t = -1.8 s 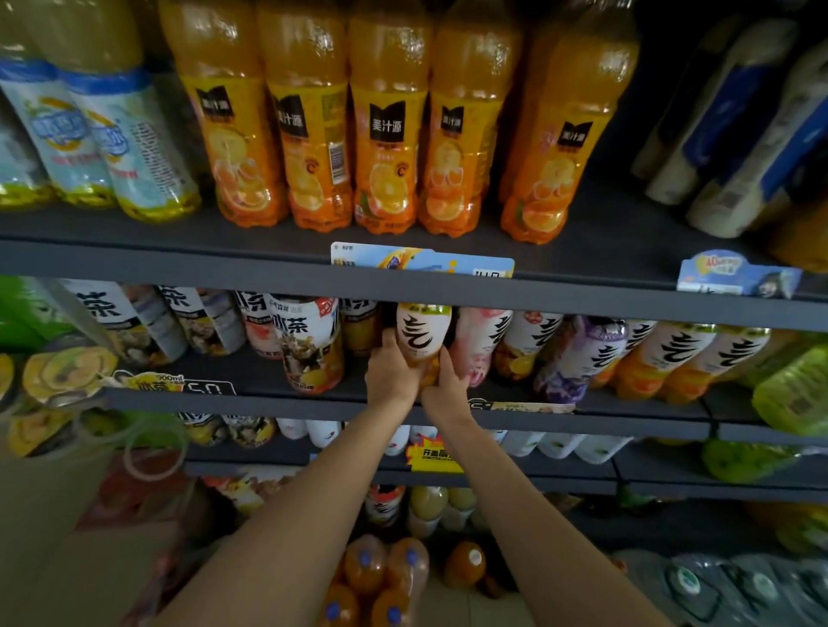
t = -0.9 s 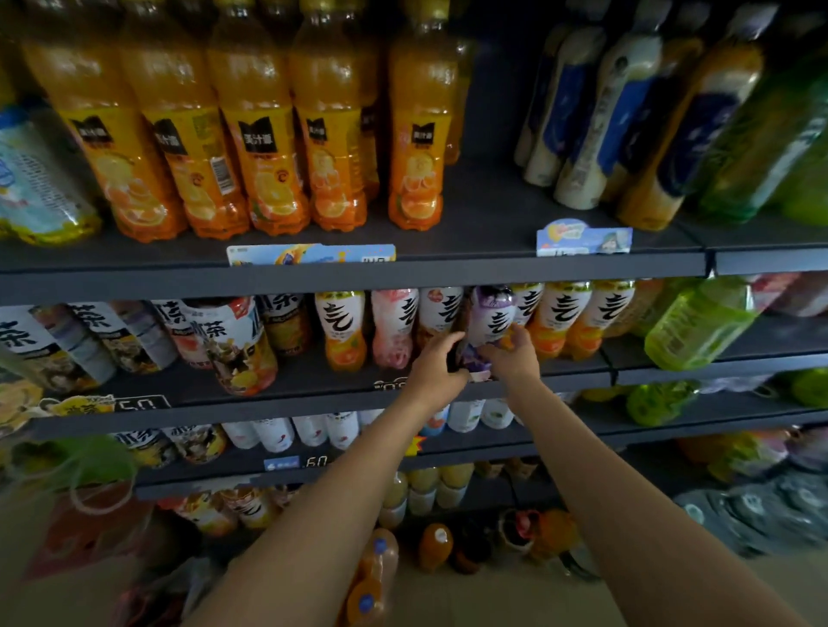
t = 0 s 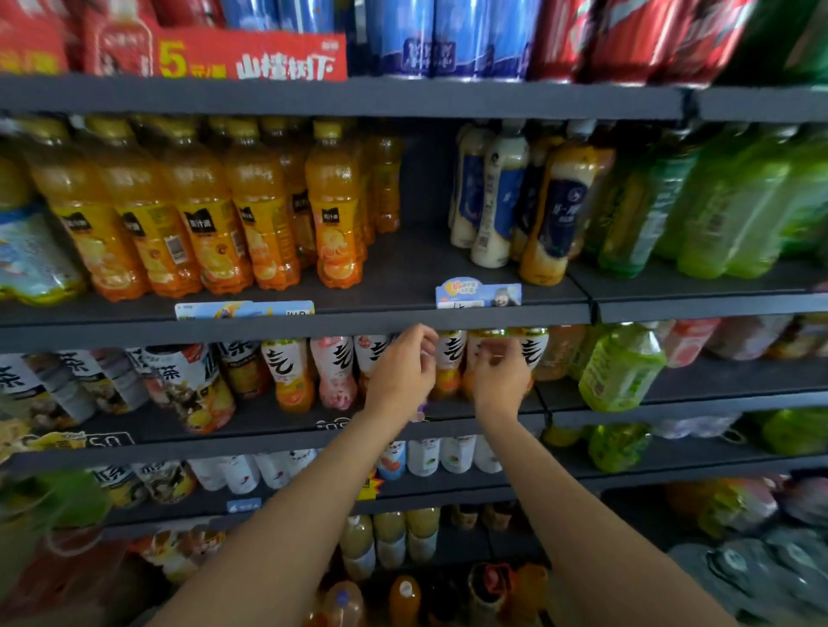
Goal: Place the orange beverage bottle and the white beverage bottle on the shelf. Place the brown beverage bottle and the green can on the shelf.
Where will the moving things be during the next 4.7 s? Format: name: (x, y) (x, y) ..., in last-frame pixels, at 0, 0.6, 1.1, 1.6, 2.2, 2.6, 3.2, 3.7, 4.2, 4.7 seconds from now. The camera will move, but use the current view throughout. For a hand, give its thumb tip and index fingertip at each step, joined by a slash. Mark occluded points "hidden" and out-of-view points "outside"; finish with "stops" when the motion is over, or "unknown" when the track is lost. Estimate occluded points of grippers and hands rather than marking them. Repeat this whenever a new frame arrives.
brown milk tea bottle with navy label: (561, 211) (565, 210) (535, 207) (536, 209) (548, 205) stops
white drink bottle with blue label: (501, 198) (501, 198) (501, 198) (501, 198) (501, 198) (510, 197) (496, 196) (476, 204) (487, 197) (487, 204)
left hand: (425, 350)/(434, 336) (544, 249)/(540, 214) (549, 213)/(526, 192) (551, 238)/(522, 204) (551, 249)/(527, 215) (530, 231)/(514, 212) (510, 214)/(481, 194) (492, 217)/(470, 200) (490, 218)/(480, 202) (689, 163)/(707, 127)
right hand: (491, 349)/(486, 344) (558, 238)/(594, 224) (535, 236)/(550, 220) (533, 262)/(548, 239) (560, 256)/(571, 246) (585, 236)/(581, 228) (517, 256)/(510, 214) (495, 257)/(494, 220) (523, 251)/(505, 226) (721, 181)/(707, 172)

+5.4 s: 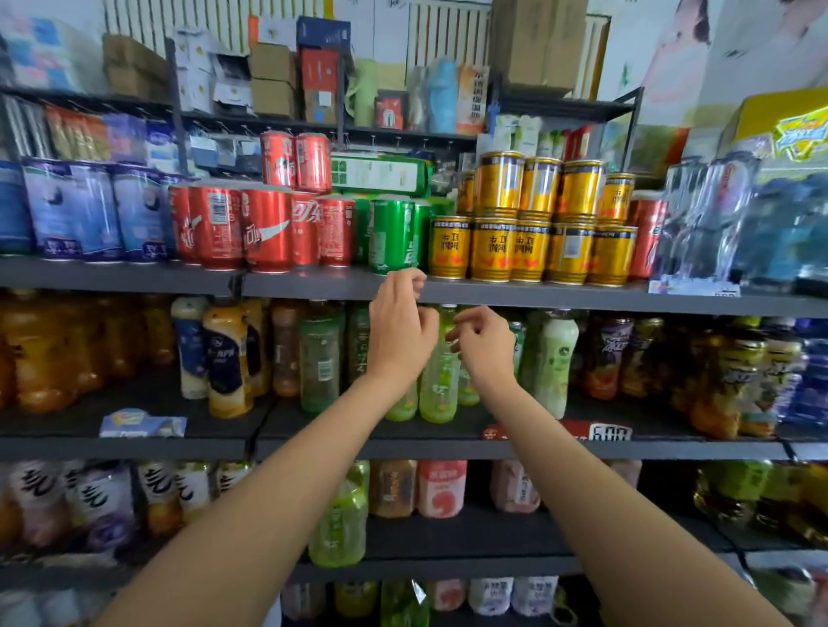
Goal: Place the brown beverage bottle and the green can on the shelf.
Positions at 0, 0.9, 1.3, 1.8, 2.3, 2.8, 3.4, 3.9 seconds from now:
left hand: (421, 307)/(423, 280) (420, 266)/(399, 254) (484, 269)/(477, 233) (570, 304)/(574, 278) (728, 389)/(715, 370) (791, 368)/(798, 342) outside outside
right hand: (470, 325)/(455, 320) (484, 278)/(475, 263) (520, 280)/(515, 264) (604, 311)/(590, 304) (736, 384)/(718, 381) (815, 365)/(804, 360) outside outside

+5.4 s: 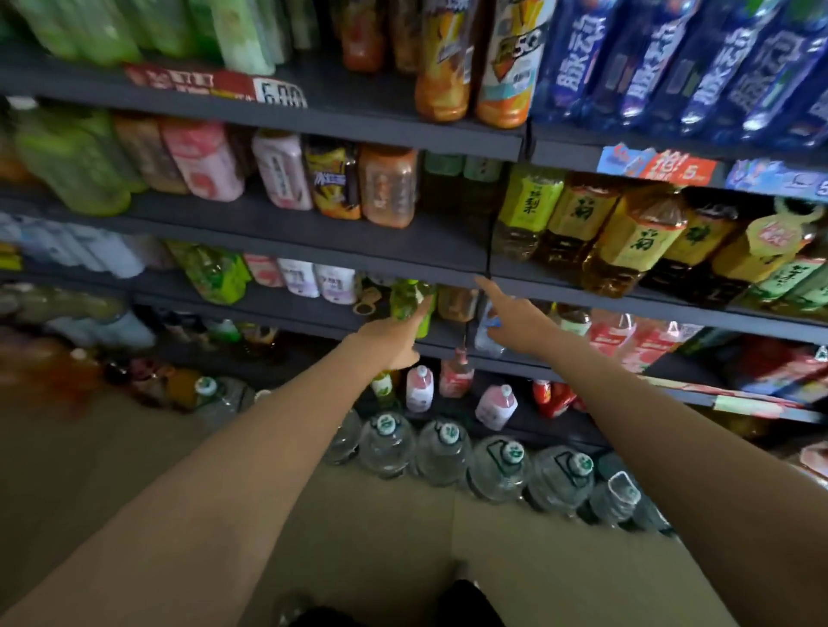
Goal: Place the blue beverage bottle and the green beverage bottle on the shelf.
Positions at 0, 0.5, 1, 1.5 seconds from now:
left hand: (418, 350)/(430, 291) (308, 341)/(313, 298) (395, 333)/(382, 295) (403, 325)/(399, 297)
right hand: (491, 326)/(475, 270) (374, 366)/(384, 356) (395, 324)/(427, 310) (397, 321)/(421, 306)

